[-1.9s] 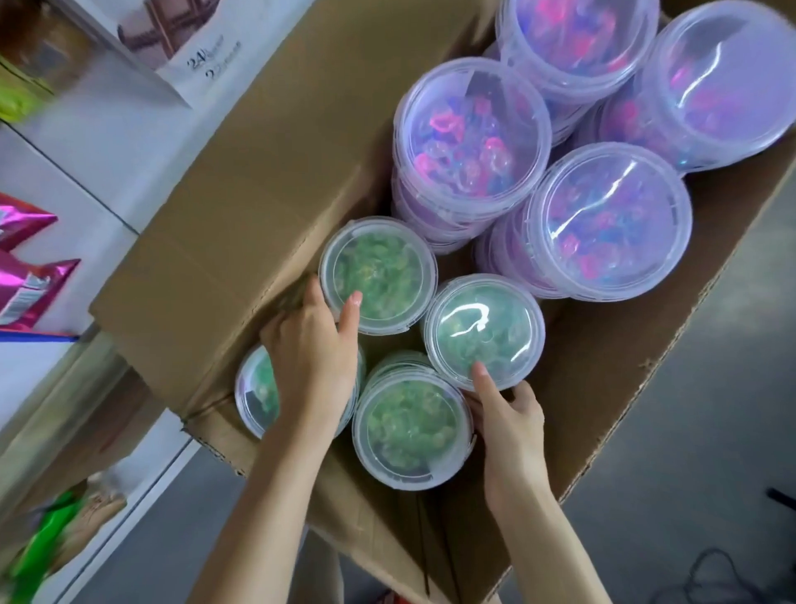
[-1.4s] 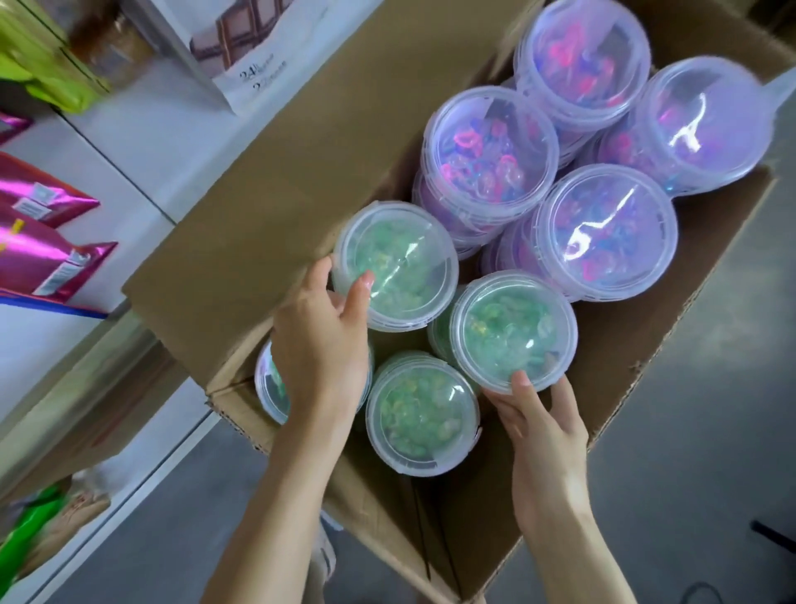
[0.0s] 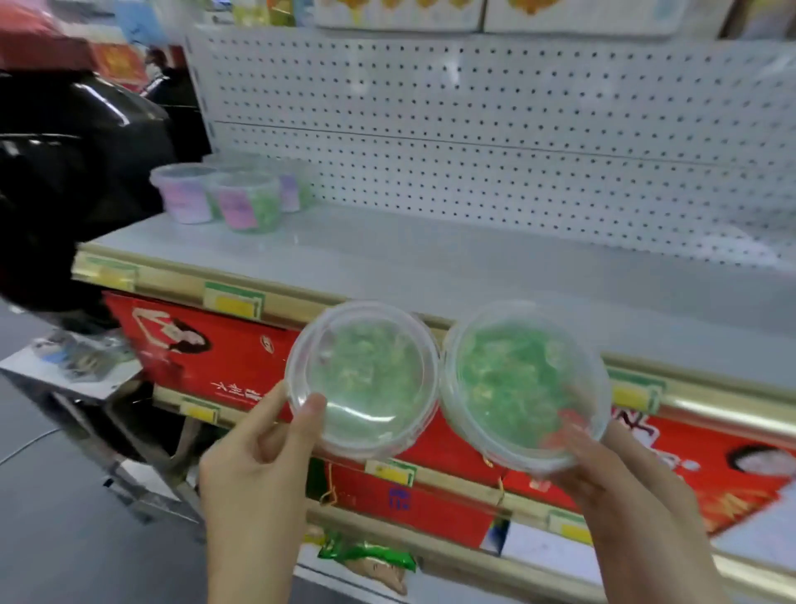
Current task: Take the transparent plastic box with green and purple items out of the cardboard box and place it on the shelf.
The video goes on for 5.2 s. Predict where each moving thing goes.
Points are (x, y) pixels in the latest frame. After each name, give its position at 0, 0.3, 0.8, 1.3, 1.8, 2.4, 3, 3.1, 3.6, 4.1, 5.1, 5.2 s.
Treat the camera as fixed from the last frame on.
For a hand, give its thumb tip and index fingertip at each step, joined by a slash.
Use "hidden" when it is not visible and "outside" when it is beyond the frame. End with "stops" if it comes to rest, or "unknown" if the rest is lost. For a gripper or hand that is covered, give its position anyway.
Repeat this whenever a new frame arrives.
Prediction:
clear tub of green laundry pods: hidden (348, 280) (288, 215) (237, 226) (216, 214) (108, 198) (98, 199) (94, 199) (97, 202) (98, 203) (91, 203) (91, 203)
clear tub of green laundry pods: hidden (487, 273) (390, 235) (336, 246) (315, 240) (188, 216) (182, 217) (161, 210) (148, 210) (137, 207) (119, 204) (119, 204)

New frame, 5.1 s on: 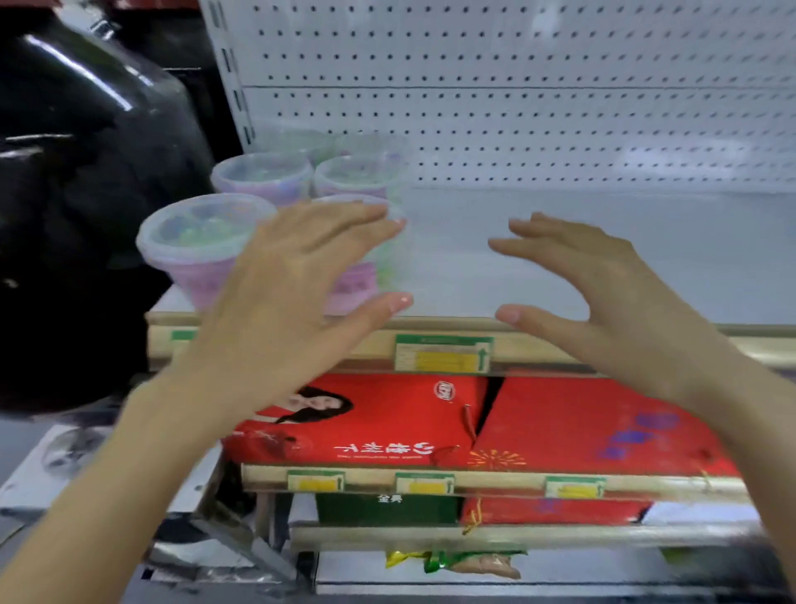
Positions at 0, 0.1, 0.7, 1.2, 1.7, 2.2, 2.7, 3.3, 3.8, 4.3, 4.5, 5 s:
clear tub of green laundry pods: hidden hidden outside outside outside outside outside outside outside outside outside (732, 237)
left hand: (405, 290)/(400, 220) (514, 331)/(503, 258) outside outside outside outside outside outside outside outside outside (692, 242)/(714, 230)
right hand: (503, 311)/(481, 238) (582, 352)/(563, 287) outside outside outside outside outside outside outside outside outside outside

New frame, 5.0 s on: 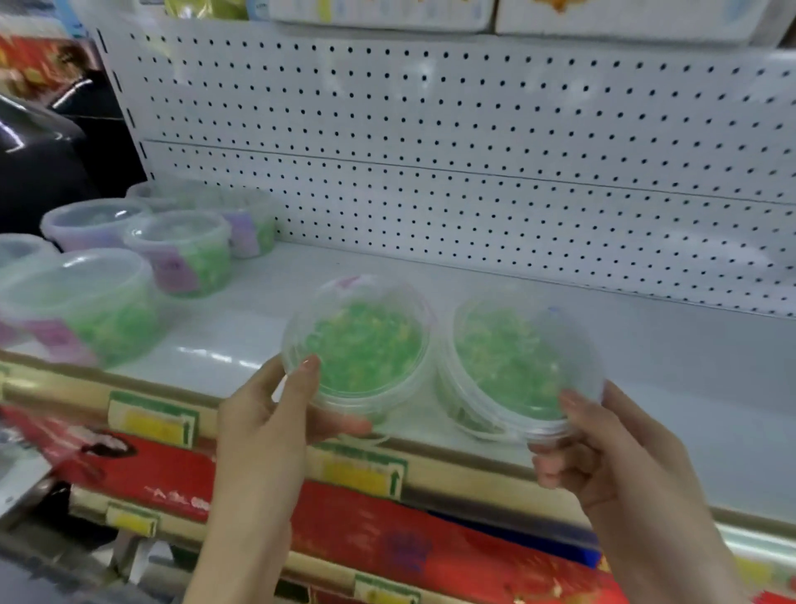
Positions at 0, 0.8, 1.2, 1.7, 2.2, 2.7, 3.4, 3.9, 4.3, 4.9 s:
clear tub of green laundry pods: (358, 352) (287, 276) (288, 276) (290, 267) (287, 263) (298, 244) (294, 223) (288, 222) (285, 219) hidden
clear tub of green laundry pods: (517, 366) (386, 312) (421, 309) (385, 302) (381, 292) (395, 263) (381, 243) (373, 240) hidden hidden
left hand: (313, 352)/(332, 343) (315, 295)/(322, 271) (308, 301)/(327, 272) (323, 281)/(320, 264) (312, 284)/(312, 261) (295, 247)/(316, 226) (301, 230)/(326, 205) (307, 232)/(328, 206) (415, 292)/(445, 248) outside
right hand: (555, 418)/(530, 376) (382, 334)/(397, 277) (403, 311)/(419, 278) (392, 324)/(381, 278) (376, 312)/(374, 264) (385, 267)/(391, 232) (376, 245)/(381, 215) (368, 249)/(384, 208) (476, 333)/(486, 295) outside

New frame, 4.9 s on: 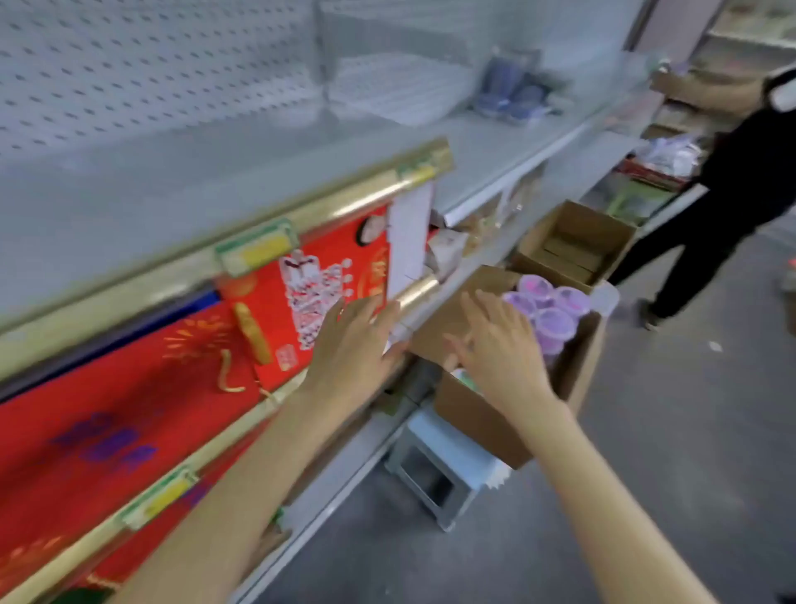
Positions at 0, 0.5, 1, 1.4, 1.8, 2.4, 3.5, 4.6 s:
clear tub of green laundry pods: hidden (465, 385) (465, 385) (465, 385) (465, 385) (465, 385) (474, 376) (455, 251)
clear tub of green laundry pods: hidden (503, 400) (503, 400) (503, 400) (503, 400) (503, 400) (515, 394) (545, 249)
left hand: (402, 348)/(393, 314) (470, 392)/(457, 367) (493, 355)/(484, 340) (501, 358)/(486, 348) (497, 369)/(480, 367) (482, 389)/(467, 409) (478, 382)/(476, 388) (462, 275)/(463, 275)
right hand: (449, 335)/(463, 312) (509, 398)/(530, 376) (534, 375)/(554, 365) (542, 368)/(552, 364) (529, 383)/(537, 389) (516, 406)/(526, 413) (521, 400)/(522, 401) (588, 256)/(553, 254)

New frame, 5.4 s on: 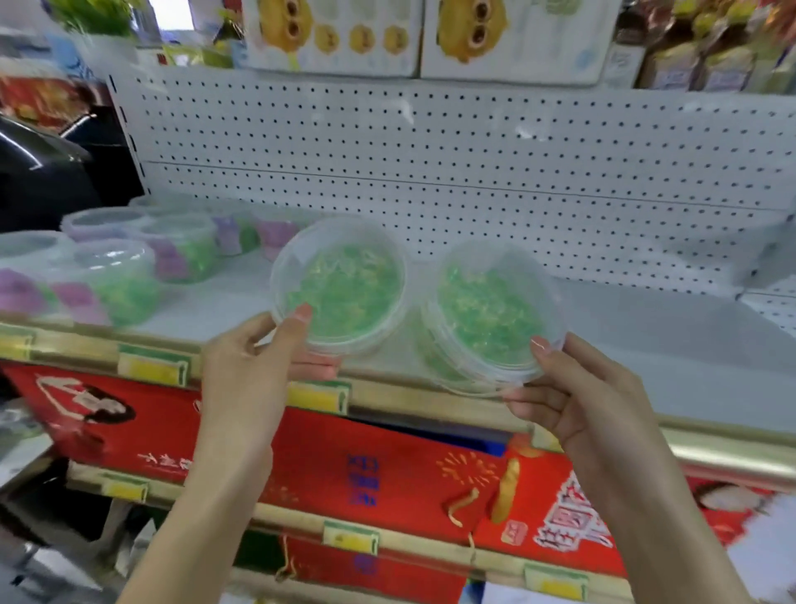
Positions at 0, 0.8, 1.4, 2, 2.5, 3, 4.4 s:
clear tub of green laundry pods: (341, 286) (294, 274) (289, 253) (295, 254) (283, 259) (250, 253) (239, 245)
clear tub of green laundry pods: (489, 316) (383, 288) (381, 275) (380, 268) (368, 265) (328, 253) (293, 250)
left hand: (308, 304)/(321, 315) (259, 233)/(246, 237) (288, 242)/(307, 216) (307, 240)/(306, 218) (284, 267)/(292, 237) (249, 261)/(260, 233) (239, 253)/(248, 230)
right hand: (536, 351)/(513, 336) (413, 261)/(437, 246) (372, 288)/(370, 256) (378, 287)/(370, 258) (352, 277)/(370, 265) (332, 256)/(337, 233) (305, 266)/(308, 241)

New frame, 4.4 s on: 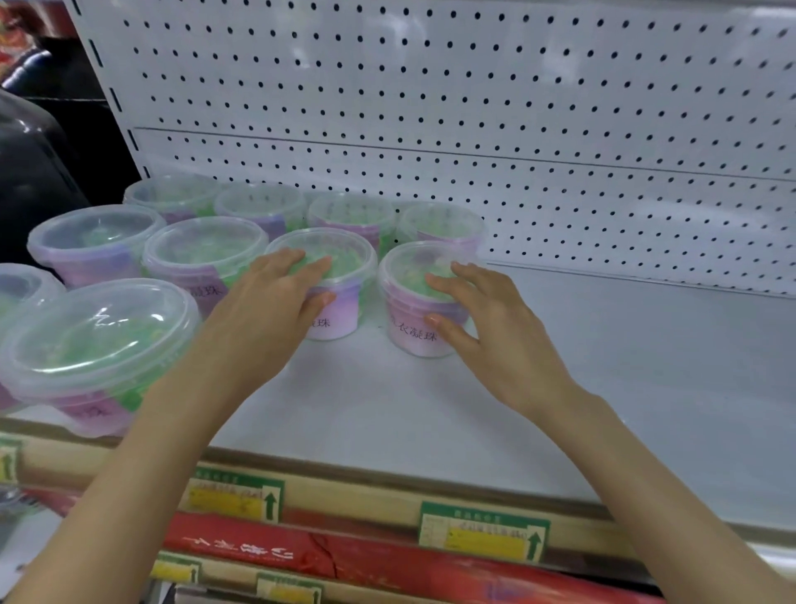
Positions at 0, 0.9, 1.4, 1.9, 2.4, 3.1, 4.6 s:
clear tub of green laundry pods: (326, 283) (321, 280) (339, 305) hidden hidden hidden hidden
clear tub of green laundry pods: (427, 298) (422, 294) (462, 311) hidden hidden hidden hidden
left hand: (323, 291)/(326, 250) (321, 296)/(320, 259) (485, 394)/(461, 317) outside outside outside outside
right hand: (432, 314)/(428, 270) (431, 318)/(426, 282) (588, 440)/(597, 361) outside outside outside outside

